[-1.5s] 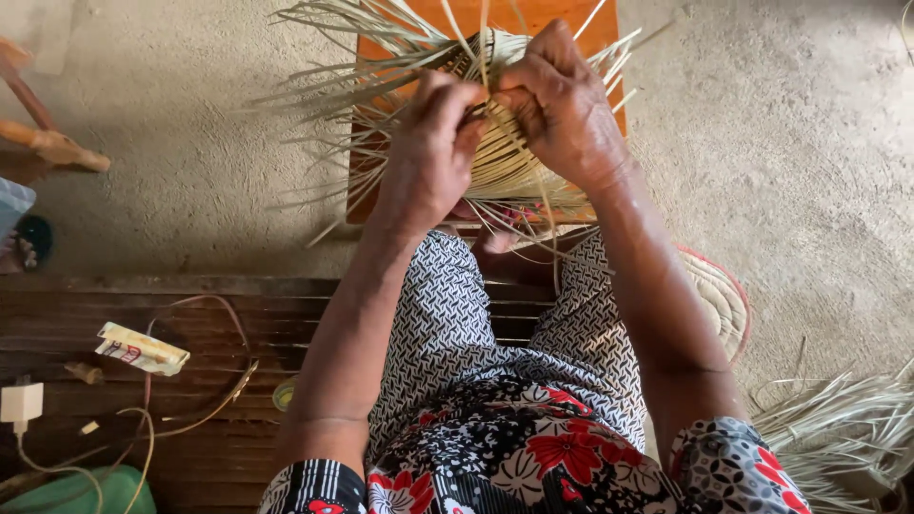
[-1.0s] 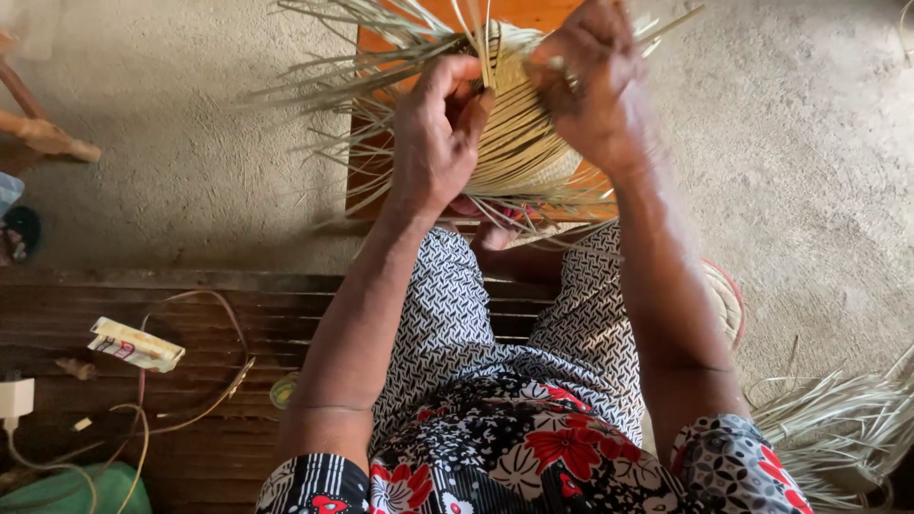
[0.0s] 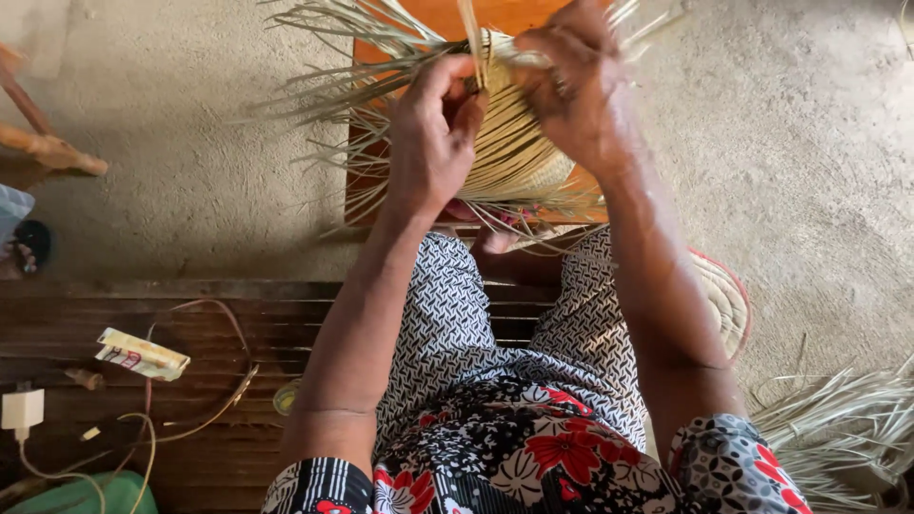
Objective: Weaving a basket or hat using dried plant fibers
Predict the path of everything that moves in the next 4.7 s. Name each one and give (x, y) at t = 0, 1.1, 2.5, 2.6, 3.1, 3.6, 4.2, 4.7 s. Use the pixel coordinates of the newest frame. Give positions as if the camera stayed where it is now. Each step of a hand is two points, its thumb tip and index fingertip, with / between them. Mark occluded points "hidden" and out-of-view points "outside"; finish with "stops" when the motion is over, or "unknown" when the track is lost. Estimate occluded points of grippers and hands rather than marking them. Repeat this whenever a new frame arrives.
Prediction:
left hand: (486, 92)/(471, 77) (478, 87)/(470, 97) outside/(285, 19) outside/(357, 10) (439, 81)/(424, 100) (436, 94)/(417, 115) (439, 99)/(427, 98) (472, 79)/(451, 95)
right hand: (520, 72)/(517, 50) (505, 60)/(522, 65) (504, 59)/(513, 65) (509, 56)/(518, 69) (514, 63)/(515, 73) (510, 60)/(507, 72) (502, 60)/(512, 70) (501, 58)/(508, 70)

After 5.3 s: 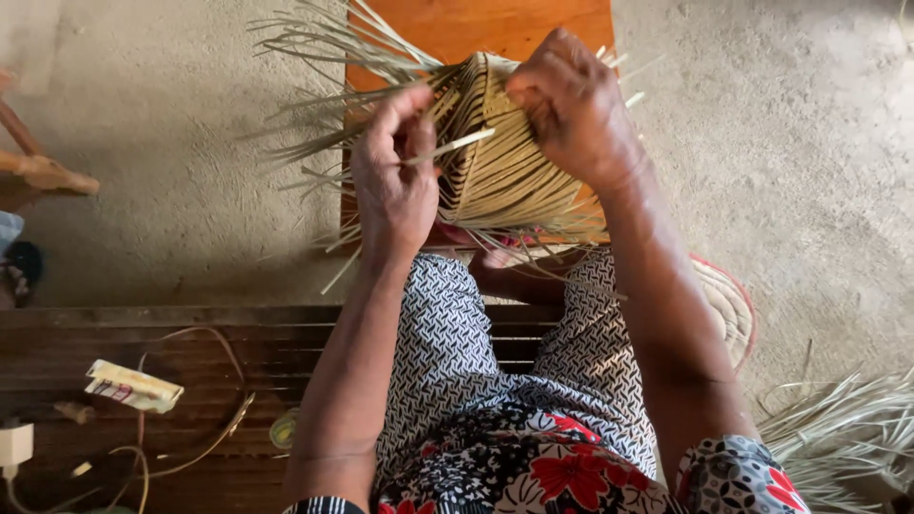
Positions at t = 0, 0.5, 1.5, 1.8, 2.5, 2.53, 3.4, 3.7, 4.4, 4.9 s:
left hand: (422, 117)/(431, 95) (439, 119)/(442, 129) (437, 125)/(438, 147) (458, 126)/(454, 145) (448, 133)/(441, 151) (449, 132)/(444, 149) (477, 112)/(464, 106) (481, 116)/(486, 104) (483, 124)/(494, 113) (482, 108)/(473, 111)
right hand: (522, 75)/(521, 92) (496, 96)/(537, 115) (491, 100)/(493, 97) (492, 101)/(493, 98) (492, 100)/(495, 97) (492, 100)/(495, 98) (523, 85)/(520, 76) (511, 104)/(508, 103) (635, 70)/(633, 55) (703, 27)/(717, 38)

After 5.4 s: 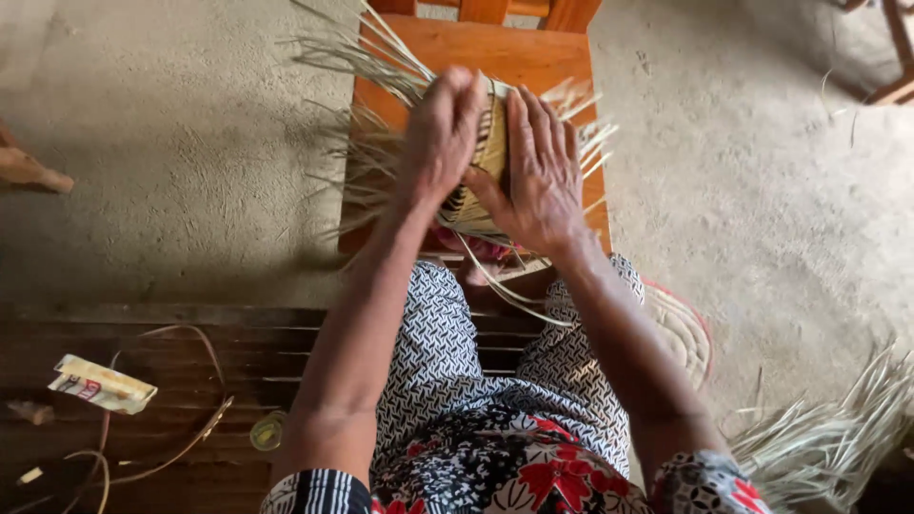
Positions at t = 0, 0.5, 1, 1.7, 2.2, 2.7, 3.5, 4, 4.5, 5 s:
partly woven straw basket with loose fiber ends: (494, 154) (497, 163) (510, 163) (512, 168) (517, 167) (512, 162) (503, 171) (493, 162) (491, 178) (505, 168)
left hand: (475, 85)/(476, 103) (473, 107)/(460, 132) (496, 140)/(482, 147) (468, 109)/(466, 90) (500, 132)/(487, 144) (514, 102)/(505, 78) (421, 149)/(432, 113) (452, 148)/(459, 131) (468, 156)/(471, 137) (468, 159)/(466, 126)
right hand: (470, 174)/(513, 95) (506, 103)/(494, 46) (528, 118)/(505, 96) (525, 128)/(507, 103) (522, 135)/(504, 106) (518, 131)/(518, 91) (641, 138)/(627, 97) (449, 208)/(499, 138) (488, 198)/(465, 160) (541, 175)/(541, 133)

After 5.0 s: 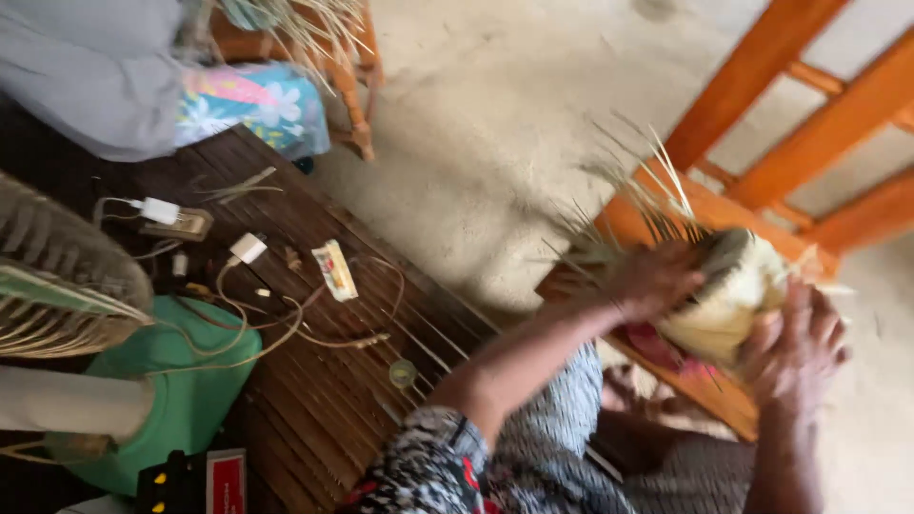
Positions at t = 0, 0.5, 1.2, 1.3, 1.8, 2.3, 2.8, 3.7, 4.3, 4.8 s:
partly woven straw basket with loose fiber ends: (725, 297) (768, 287) (782, 284) (779, 283) (768, 282) stops
left hand: (698, 273)/(703, 253) (711, 298)/(719, 282) (731, 301)/(725, 298) (734, 301)/(724, 299) (694, 332)/(704, 291) (713, 312)/(696, 301) (721, 294)/(725, 284) (711, 293)/(745, 295) (710, 295)/(723, 273) (726, 292)/(737, 286)
right hand: (766, 314)/(784, 284) (753, 346)/(745, 340) (773, 329)/(780, 304) (740, 326)/(768, 292) (780, 316)/(815, 293) (749, 318)/(796, 267) (732, 309)/(766, 295) (737, 306)/(745, 308) (726, 261)/(724, 267) (753, 305)/(777, 275)

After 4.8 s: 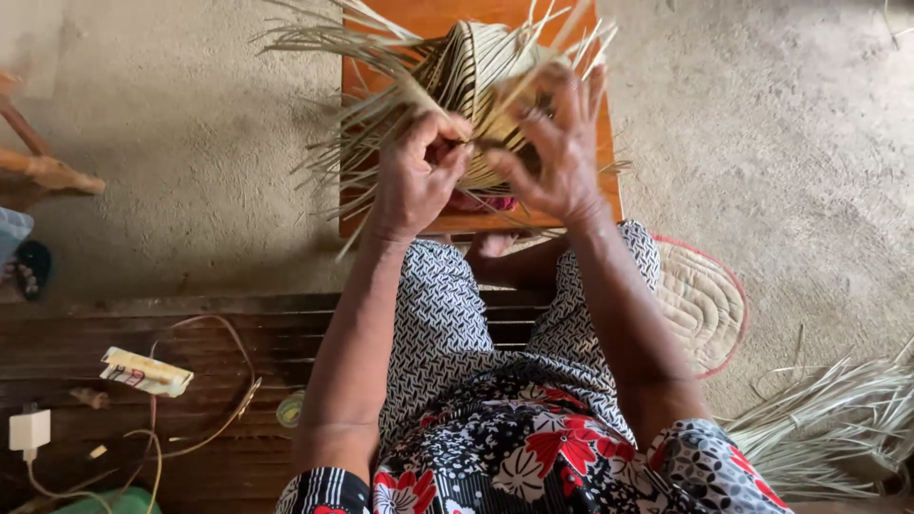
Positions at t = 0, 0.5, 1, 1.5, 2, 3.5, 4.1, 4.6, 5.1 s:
partly woven straw basket with loose fiber ends: (488, 109) (487, 99) (492, 86) (485, 83) (492, 85) (489, 81) (502, 87) (499, 89) (484, 81)
left hand: (467, 141)/(469, 132) (465, 132)/(458, 136) (467, 134)/(480, 126) (461, 132)/(475, 100) (481, 117)/(473, 116) (473, 110)/(473, 83) (474, 112)/(475, 107) (472, 111)/(472, 101) (476, 102)/(469, 97)
right hand: (492, 145)/(497, 88) (485, 123)/(490, 122) (501, 128)/(503, 140) (480, 101)/(486, 92) (494, 110)/(523, 64) (512, 71)/(518, 81) (558, 63)/(544, 36) (557, 46)/(527, 24) (504, 76)/(509, 81)

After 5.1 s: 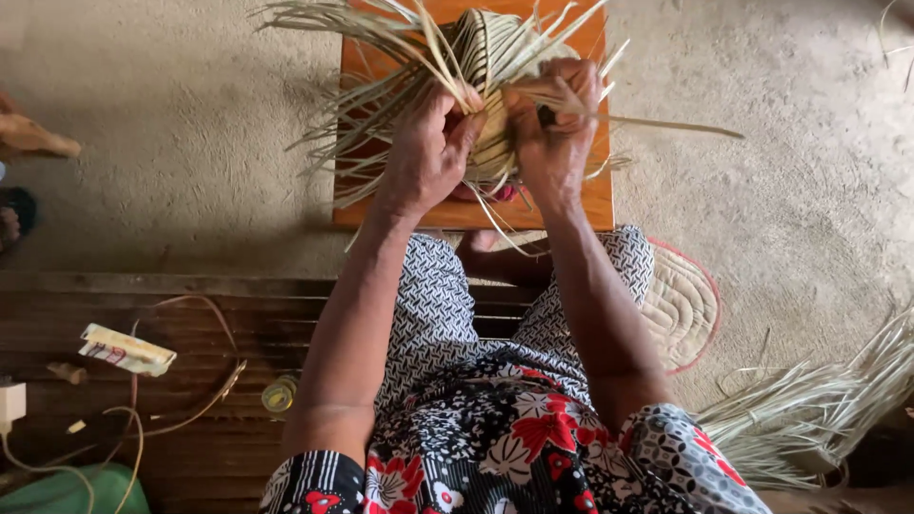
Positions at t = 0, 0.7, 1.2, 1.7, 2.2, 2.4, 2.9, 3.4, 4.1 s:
left hand: (485, 118)/(478, 112) (474, 120)/(473, 91) (486, 111)/(485, 94) (477, 109)/(480, 98) (484, 104)/(482, 93) (486, 102)/(480, 92) (483, 100)/(484, 93) (484, 101)/(477, 79) (489, 85)/(482, 69)
right hand: (514, 94)/(518, 98) (471, 83)/(483, 86) (502, 107)/(516, 99) (502, 54)/(503, 64) (556, 47)/(546, 42) (530, 66)/(525, 55) (499, 105)/(504, 110) (489, 49)/(495, 45) (516, 64)/(531, 55)

